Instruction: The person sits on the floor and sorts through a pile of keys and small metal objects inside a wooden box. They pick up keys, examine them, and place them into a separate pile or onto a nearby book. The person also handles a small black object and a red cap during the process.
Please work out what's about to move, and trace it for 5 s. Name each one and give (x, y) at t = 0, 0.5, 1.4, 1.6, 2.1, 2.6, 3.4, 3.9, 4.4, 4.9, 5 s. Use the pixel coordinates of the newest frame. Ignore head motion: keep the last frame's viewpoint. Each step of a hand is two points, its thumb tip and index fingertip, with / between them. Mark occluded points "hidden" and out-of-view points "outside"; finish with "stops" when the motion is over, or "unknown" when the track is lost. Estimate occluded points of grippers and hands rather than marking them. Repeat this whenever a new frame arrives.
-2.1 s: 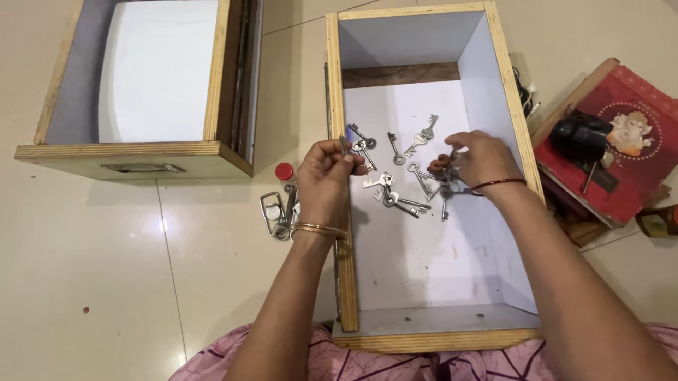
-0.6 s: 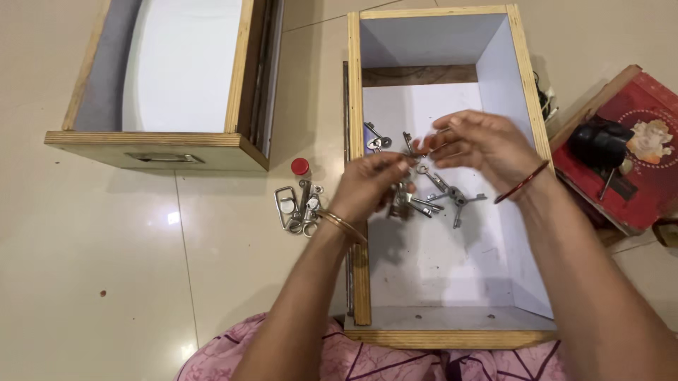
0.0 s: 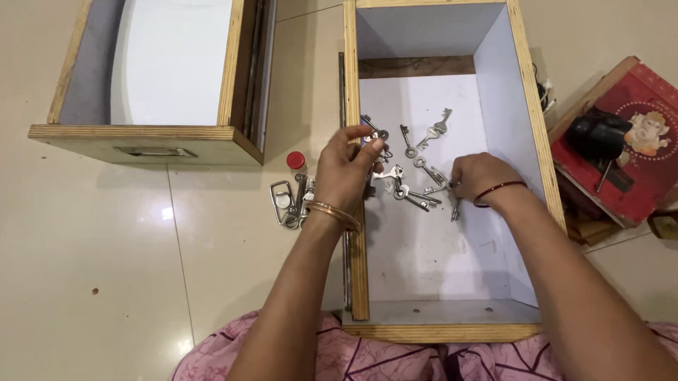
key bunch with orange S keychain: (371, 159) (367, 150) (354, 152) (366, 152) (392, 164) (399, 155) (401, 167) (354, 144) (336, 149) stops
ring of grey skeleton keys: (451, 193) (466, 133) (404, 145) (414, 144) (411, 137) (430, 123) hidden hidden hidden hidden hidden
left hand: (381, 142)/(375, 134) (379, 143)/(380, 130) (325, 128)/(354, 128) (342, 131)/(365, 123) (377, 146)/(390, 128) (363, 139)/(388, 133) (386, 145)/(410, 151) (366, 127)/(366, 136) (344, 132)/(341, 136) stops
right hand: (455, 195)/(458, 183) (496, 117)/(488, 128) (443, 97)/(392, 118) (427, 118)/(405, 119) (397, 149)/(400, 129) (422, 135)/(422, 116) (399, 162)/(395, 129) (440, 115)/(423, 99) (457, 138)/(436, 117) (451, 145)/(447, 129) (446, 146)/(440, 126)

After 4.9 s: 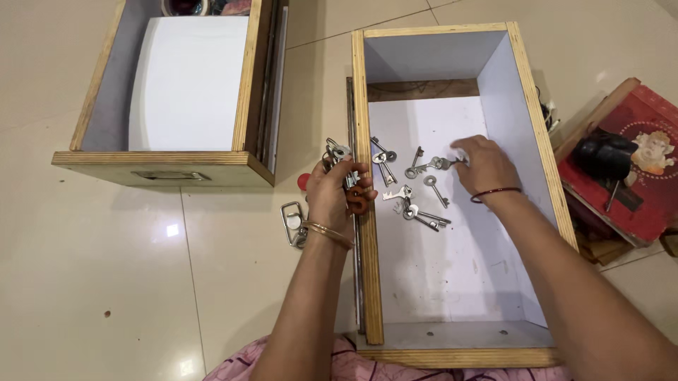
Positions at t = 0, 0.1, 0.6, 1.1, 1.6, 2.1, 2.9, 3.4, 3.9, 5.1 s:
key bunch with orange S keychain: (345, 171) (346, 171) (344, 171) (349, 168) (363, 169) (382, 174) (370, 167) (358, 167) (332, 161) (353, 166)
pair of flat grey keys: (441, 163) (439, 163) (439, 168) (446, 158) (447, 160) (415, 176) (380, 155) hidden hidden hidden
flat shiny silver keys: (398, 194) (398, 194) (398, 194) (398, 194) (398, 194) (398, 194) (398, 194) (398, 194) (398, 194) (390, 155)
left hand: (349, 156)/(350, 165) (348, 156)/(349, 164) (348, 156)/(348, 163) (353, 155)/(355, 162) (367, 152)/(369, 152) (409, 176)/(396, 175) (393, 163)/(385, 164) (371, 154)/(371, 154) (345, 147)/(344, 150) (368, 154)/(364, 158)
right hand: (456, 166)/(452, 151) (451, 167)/(444, 148) (442, 176)/(439, 165) (447, 151)/(448, 149) (447, 134)/(437, 144) (413, 162)/(412, 165) (405, 143)/(401, 144) (405, 194)/(410, 194) (401, 190)/(407, 189) (406, 143)/(397, 108)

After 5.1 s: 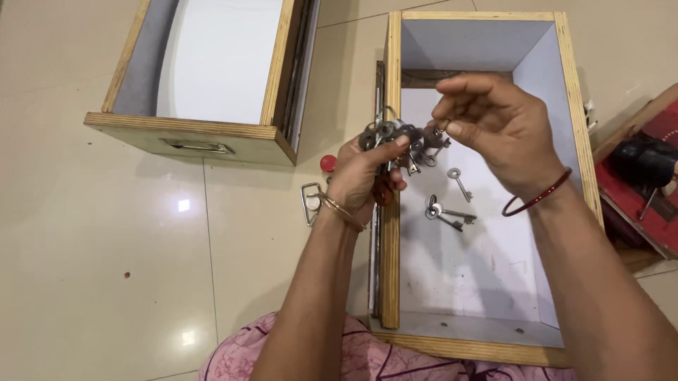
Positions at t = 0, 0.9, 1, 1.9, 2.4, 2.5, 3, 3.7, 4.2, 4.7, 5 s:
key bunch with orange S keychain: (388, 148) (398, 158) (400, 159) (300, 125) (307, 128) (324, 129) (358, 138) (412, 146) (370, 152) stops
flat shiny silver keys: (432, 138) (424, 156) (427, 159) (365, 175) hidden hidden hidden hidden hidden hidden hidden
ring of long steel keys: (447, 213) (447, 213) (447, 213) (447, 213) (447, 213) (447, 213) (447, 213) (432, 171) (372, 178) hidden hidden
single dark skeleton key: (440, 152) (440, 152) (440, 152) (440, 152) (440, 152) (440, 152) (440, 152) (440, 152) (440, 152) (455, 147) (459, 175)
left hand: (406, 137)/(400, 141) (418, 151)/(422, 156) (423, 152)/(423, 155) (318, 105)/(311, 112) (319, 109)/(312, 115) (334, 112)/(328, 116) (371, 127)/(366, 134) (426, 138)/(414, 138) (390, 130)/(383, 140) (386, 133)/(382, 136) (382, 130)/(380, 135)
right hand: (449, 128)/(444, 89) (437, 129)/(431, 113) (434, 130)/(423, 128) (378, 164)/(368, 155) (335, 196)/(331, 189) (347, 198)/(346, 191) (457, 197)/(447, 179) (432, 150)/(428, 142) (450, 140)/(440, 122) (461, 154)/(465, 151) (460, 190)/(465, 187)

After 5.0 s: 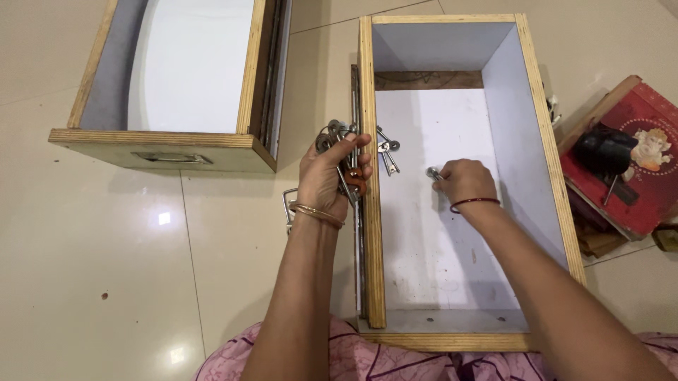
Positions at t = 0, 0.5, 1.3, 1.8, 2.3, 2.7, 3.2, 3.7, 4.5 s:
key bunch with orange S keychain: (342, 155) (345, 155) (333, 147) (325, 152) (340, 147) (381, 157) (415, 176) (455, 204) (481, 210)
small bunch of steel keys: (388, 148) (388, 148) (388, 148) (388, 148) (393, 161) (437, 201) (536, 214) (483, 206) hidden
left hand: (353, 134)/(352, 139) (360, 136)/(355, 137) (338, 131)/(341, 136) (330, 128)/(328, 135) (299, 126)/(347, 121) (311, 135)/(390, 123) (351, 146)/(430, 144) (423, 163)/(470, 181) (474, 184)/(479, 180)
right hand: (436, 188)/(441, 185) (420, 176)/(423, 177) (347, 177)/(342, 158) (386, 175)/(407, 127) (396, 169)/(401, 161) (442, 198)/(446, 196) (539, 204)/(523, 194) (457, 200)/(451, 189) (481, 181)/(461, 195)

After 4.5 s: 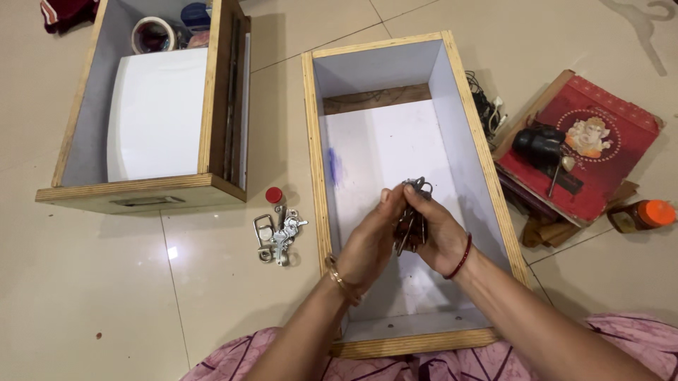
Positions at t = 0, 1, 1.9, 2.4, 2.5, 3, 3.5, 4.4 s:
key bunch with orange S keychain: (412, 214) (516, 158) (485, 173) (454, 197) (460, 193) (463, 175) (467, 175) (440, 197)
key with round red and black head: hidden (484, 216) (451, 270) (451, 270) (451, 270) (451, 270) (450, 239) (413, 181)
left hand: (388, 192)/(411, 187) (390, 198)/(384, 180) (423, 187)/(419, 181) (442, 187)/(442, 170) (449, 181)/(447, 161) (435, 259)/(438, 236) (427, 232)/(425, 231) (408, 197)/(410, 200)
right hand: (411, 187)/(399, 202) (500, 150)/(507, 138) (470, 159)/(476, 152) (439, 169)/(437, 177) (445, 165)/(441, 172) (455, 158)/(458, 164) (462, 153)/(466, 162) (429, 183)/(425, 186)

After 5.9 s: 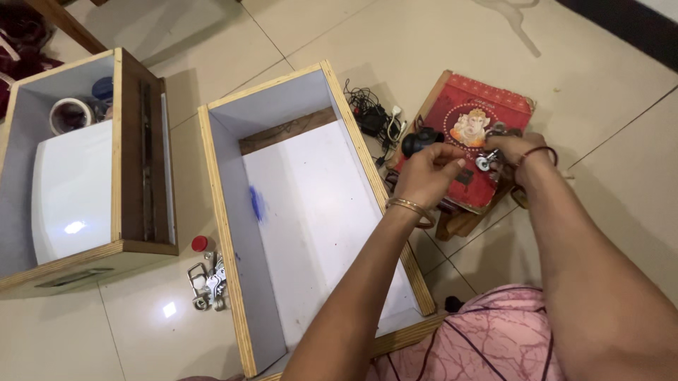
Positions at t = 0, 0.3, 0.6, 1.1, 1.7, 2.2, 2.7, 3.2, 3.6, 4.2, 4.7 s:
key bunch with orange S keychain: (494, 150) (479, 124) (472, 123) (476, 139) stops
long key on a ring: (454, 174) (454, 174) (454, 174) (454, 174) (461, 168) (387, 202) (311, 254) (303, 246) (307, 241) (314, 260) (303, 247)
left hand: (460, 163)/(459, 157) (442, 157)/(441, 152) (439, 158)/(437, 151) (424, 178)/(421, 171) (420, 178)/(419, 172) (377, 201)/(381, 181) (317, 259)/(309, 237) (308, 247)/(300, 230) (302, 242)/(304, 233) (303, 252)/(309, 244) (301, 244)/(304, 229)
right hand: (484, 140)/(491, 135) (472, 129)/(497, 106) (464, 135)/(485, 107) (467, 171)/(465, 159) (452, 167)/(460, 153) (389, 197)/(379, 185) (317, 263)/(308, 240) (313, 253)/(299, 219) (318, 244)/(305, 226) (317, 235)/(318, 244) (316, 233)/(312, 243)

